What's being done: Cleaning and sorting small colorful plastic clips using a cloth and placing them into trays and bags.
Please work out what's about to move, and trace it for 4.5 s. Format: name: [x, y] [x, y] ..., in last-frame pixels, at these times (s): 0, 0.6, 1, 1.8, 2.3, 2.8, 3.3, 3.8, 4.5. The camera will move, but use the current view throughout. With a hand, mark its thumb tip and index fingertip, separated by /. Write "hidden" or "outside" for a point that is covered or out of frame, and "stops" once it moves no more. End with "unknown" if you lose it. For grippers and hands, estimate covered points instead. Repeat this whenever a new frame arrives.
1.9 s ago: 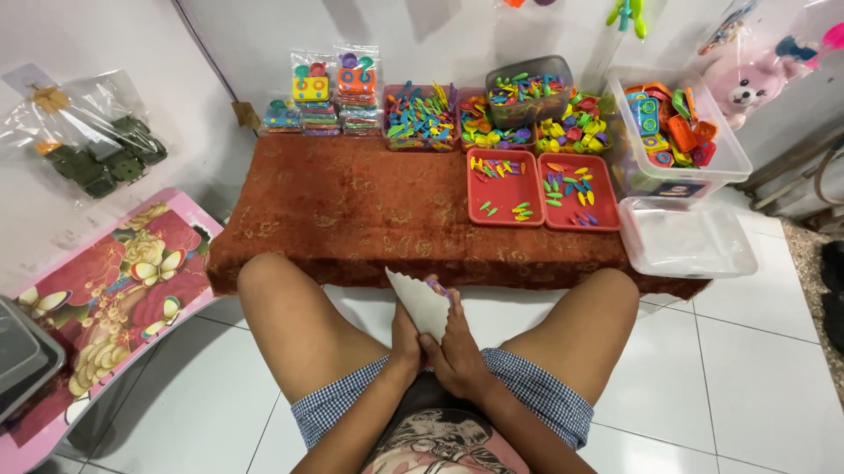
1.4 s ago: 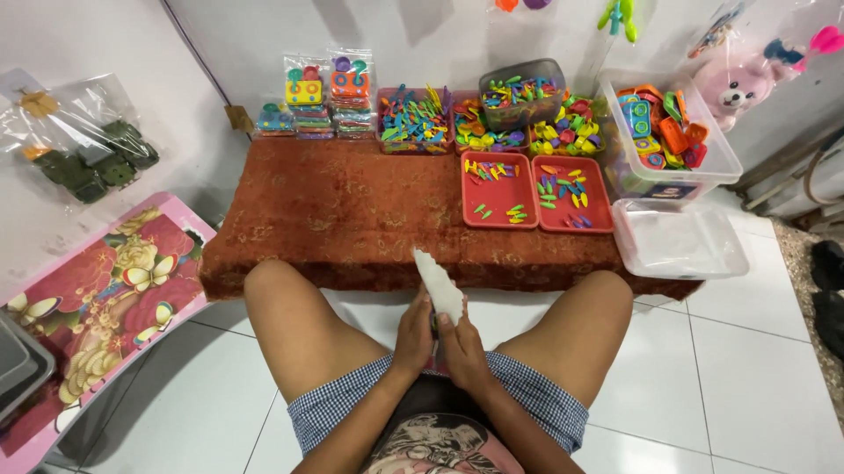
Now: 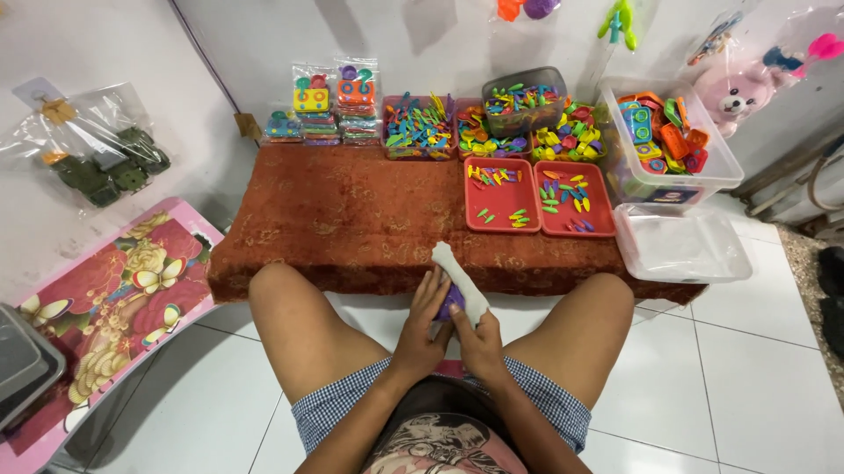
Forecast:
white cloth: [463, 284] [436, 288] [433, 295] [451, 283] [444, 291] [461, 285] [453, 286] [442, 292] [436, 293]
purple plastic toy stove: [450, 304] [421, 304] [410, 299] [424, 293] [422, 302] [437, 289] [433, 299] [424, 303] [422, 318]
left hand: [454, 318]/[449, 275] [418, 301]/[428, 272] [398, 283]/[431, 268] [402, 274]/[426, 258] [403, 281]/[427, 268] [422, 289]/[426, 290] [431, 302]/[438, 278] [422, 306]/[426, 278] [415, 299]/[421, 273]
right hand: [454, 306]/[446, 317] [437, 325]/[425, 320] [431, 332]/[430, 299] [444, 320]/[445, 298] [440, 319]/[432, 327] [457, 314]/[440, 327] [445, 317]/[435, 320] [445, 320]/[432, 330] [432, 315]/[421, 311]

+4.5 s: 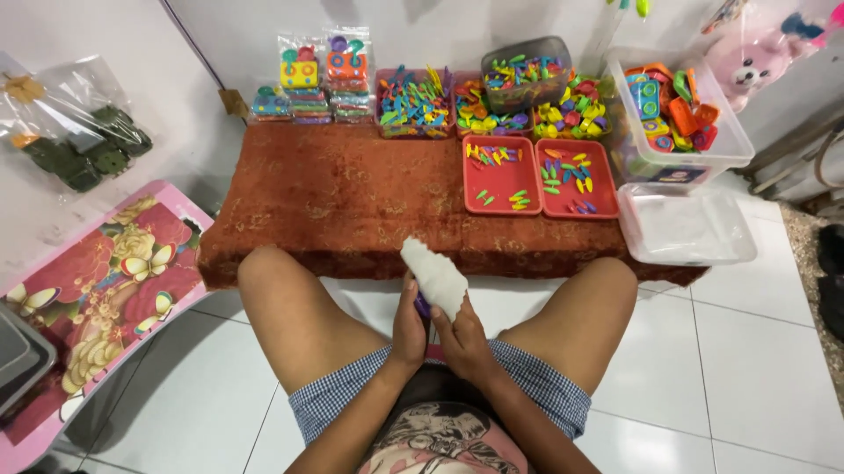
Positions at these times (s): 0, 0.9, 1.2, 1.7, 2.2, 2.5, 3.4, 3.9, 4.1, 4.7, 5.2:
white cloth: [437, 278] [460, 271] [444, 280] [451, 273] [447, 277] [448, 281] [458, 272] [456, 283] [448, 284] [447, 286] [442, 290]
purple plastic toy stove: [422, 303] [429, 291] [427, 308] [419, 281] [418, 284] [425, 297] [436, 298] [430, 303] [422, 292] [415, 292] [413, 293]
left hand: [415, 284]/[421, 256] [414, 283]/[421, 260] [419, 285]/[426, 258] [405, 274]/[415, 244] [405, 282]/[410, 251] [418, 295]/[422, 264] [423, 294]/[433, 264] [427, 277]/[434, 266] [414, 271]/[430, 263] [398, 273]/[427, 259] [395, 275]/[428, 260]
right hand: [433, 300]/[421, 296] [457, 305]/[443, 305] [444, 301]/[427, 313] [451, 306]/[443, 295] [459, 302]/[440, 299] [435, 309]/[429, 300] [452, 296]/[438, 299] [445, 302]/[438, 294] [447, 304]/[435, 303] [448, 309]/[429, 299] [446, 312]/[430, 297]

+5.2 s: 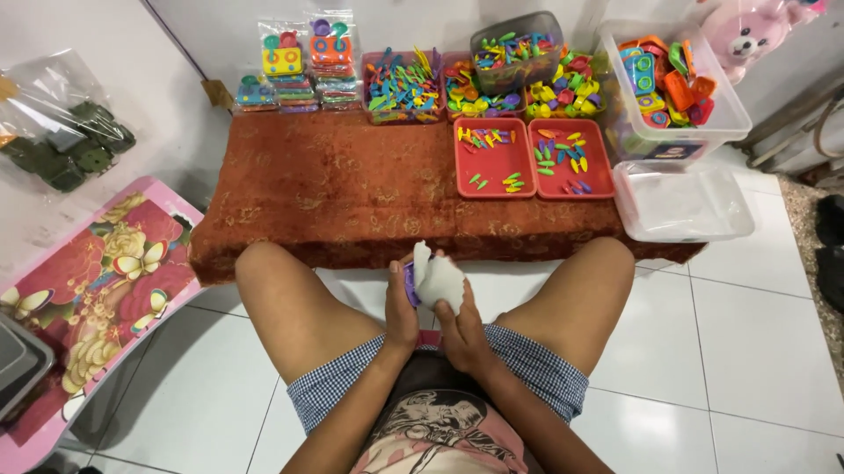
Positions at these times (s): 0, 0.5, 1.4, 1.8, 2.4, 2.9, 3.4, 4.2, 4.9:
white cloth: [439, 279] [446, 279] [447, 284] [472, 267] [431, 275] [433, 269] stops
purple plastic toy stove: [410, 283] [415, 285] [420, 269] [411, 275] [414, 296] [419, 293] [420, 275] [424, 286] [425, 291]
left hand: [392, 265]/[425, 249] [399, 267]/[429, 251] [420, 280]/[420, 246] [385, 257]/[410, 240] [400, 250]/[428, 244] [406, 272]/[417, 247] [417, 277]/[419, 245] [401, 258]/[430, 260] [405, 273]/[432, 266]
right hand: [444, 301]/[428, 286] [444, 309]/[433, 284] [463, 294]/[434, 300] [480, 273]/[463, 283] [434, 304]/[421, 278] [431, 292]/[425, 327] [443, 295]/[421, 308] [446, 289]/[440, 281] [438, 286]/[435, 292]

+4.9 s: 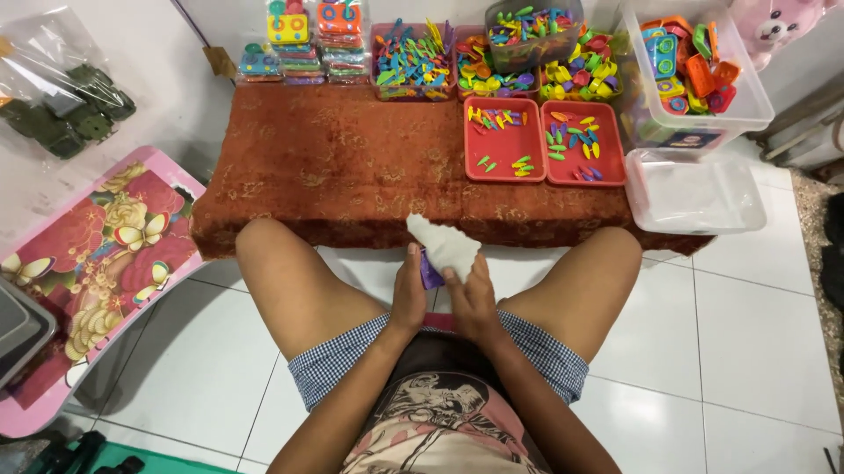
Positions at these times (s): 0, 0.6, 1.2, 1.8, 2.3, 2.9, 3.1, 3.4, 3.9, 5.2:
white cloth: [444, 245] [461, 245] [465, 241] [457, 242] [476, 246] [450, 243] [453, 254] [455, 254] [469, 252] [444, 269]
purple plastic toy stove: [430, 270] [442, 273] [444, 269] [437, 264] [435, 258] [430, 256] [429, 252] [432, 244] [422, 232] [419, 246]
left hand: [410, 252]/[437, 245] [428, 257]/[444, 242] [430, 255]/[446, 233] [424, 252]/[436, 226] [424, 250]/[430, 220] [424, 227]/[437, 210] [421, 226]/[437, 208] [419, 234]/[444, 209] [418, 245]/[416, 207] [401, 247]/[427, 221]
right hand: [443, 265]/[440, 271] [455, 267]/[446, 263] [466, 267]/[453, 259] [453, 272]/[443, 261] [490, 258]/[470, 258] [442, 276]/[428, 290] [449, 284]/[440, 262] [450, 287]/[442, 278] [478, 281]/[467, 279] [440, 297]/[432, 286]

